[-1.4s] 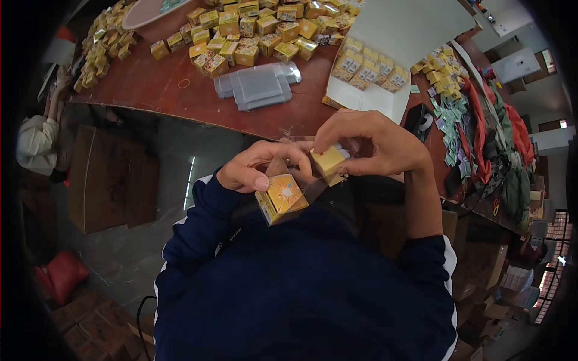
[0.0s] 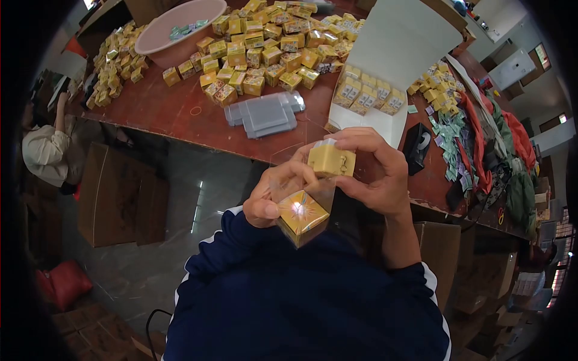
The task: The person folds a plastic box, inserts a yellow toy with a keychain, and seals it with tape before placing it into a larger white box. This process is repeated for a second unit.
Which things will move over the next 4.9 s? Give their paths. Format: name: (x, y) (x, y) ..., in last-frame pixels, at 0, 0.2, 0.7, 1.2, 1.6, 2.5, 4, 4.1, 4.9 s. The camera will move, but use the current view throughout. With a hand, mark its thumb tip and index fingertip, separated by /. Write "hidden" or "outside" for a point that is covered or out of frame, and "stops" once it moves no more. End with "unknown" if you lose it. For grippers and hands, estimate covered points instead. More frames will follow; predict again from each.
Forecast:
clear plastic box with yellow printed carton: (303, 206) (313, 195) (322, 193) (318, 190) (313, 182) (313, 179) (311, 235) stops
yellow toy with keychain: (331, 161) (362, 144) (337, 166) (329, 179) (324, 176) (322, 170) (312, 230) (314, 234) (310, 234)
left hand: (269, 216)/(315, 185) (300, 199)/(318, 164) (319, 201)/(320, 165) (319, 202)/(319, 164) (317, 197)/(316, 156) (315, 192)/(312, 154) (308, 219)/(309, 216) (310, 230)/(309, 224) (306, 224)/(310, 218)
right hand: (333, 182)/(340, 144) (361, 156)/(375, 127) (336, 175)/(346, 151) (350, 169)/(349, 158) (342, 170)/(338, 163) (343, 170)/(337, 163) (323, 224)/(326, 218) (319, 234)/(325, 225) (314, 226)/(318, 224)

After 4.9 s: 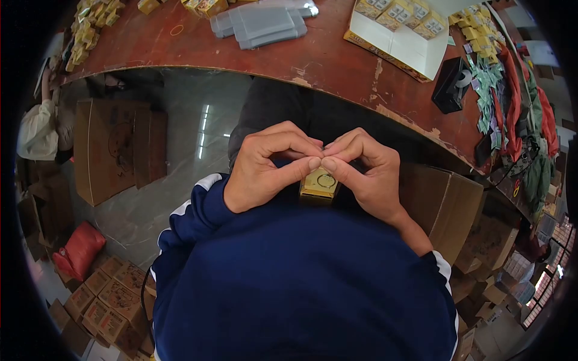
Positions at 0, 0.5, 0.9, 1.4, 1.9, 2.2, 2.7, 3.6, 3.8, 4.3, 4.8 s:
clear plastic box with yellow printed carton: (319, 182) (322, 181) (347, 157) (342, 149) (341, 151) (338, 129) (341, 108) (343, 120) (339, 114) (361, 72) (428, 30)
yellow toy with keychain: (320, 178) (325, 173) (348, 151) (342, 143) (341, 145) (339, 122) (342, 107) (344, 109) (340, 110) (378, 88) (431, 30)
left hand: (314, 163)/(320, 155) (315, 180)/(325, 161) (332, 161)/(337, 146) (328, 154)/(332, 140) (326, 154)/(331, 138) (324, 140)/(329, 122) (331, 128)/(345, 118) (334, 131)/(338, 109) (330, 128)/(335, 102) (360, 118)/(385, 109) (356, 78)/(373, 48)
right hand: (326, 166)/(332, 164) (336, 177)/(338, 170) (491, 114)/(486, 109) (462, 96)/(456, 98) (452, 101)/(446, 103) (450, 108)/(447, 111) (371, 133)/(376, 94) (353, 124)/(360, 106) (351, 124)/(351, 93) (387, 98)/(370, 99) (437, 44)/(442, 21)

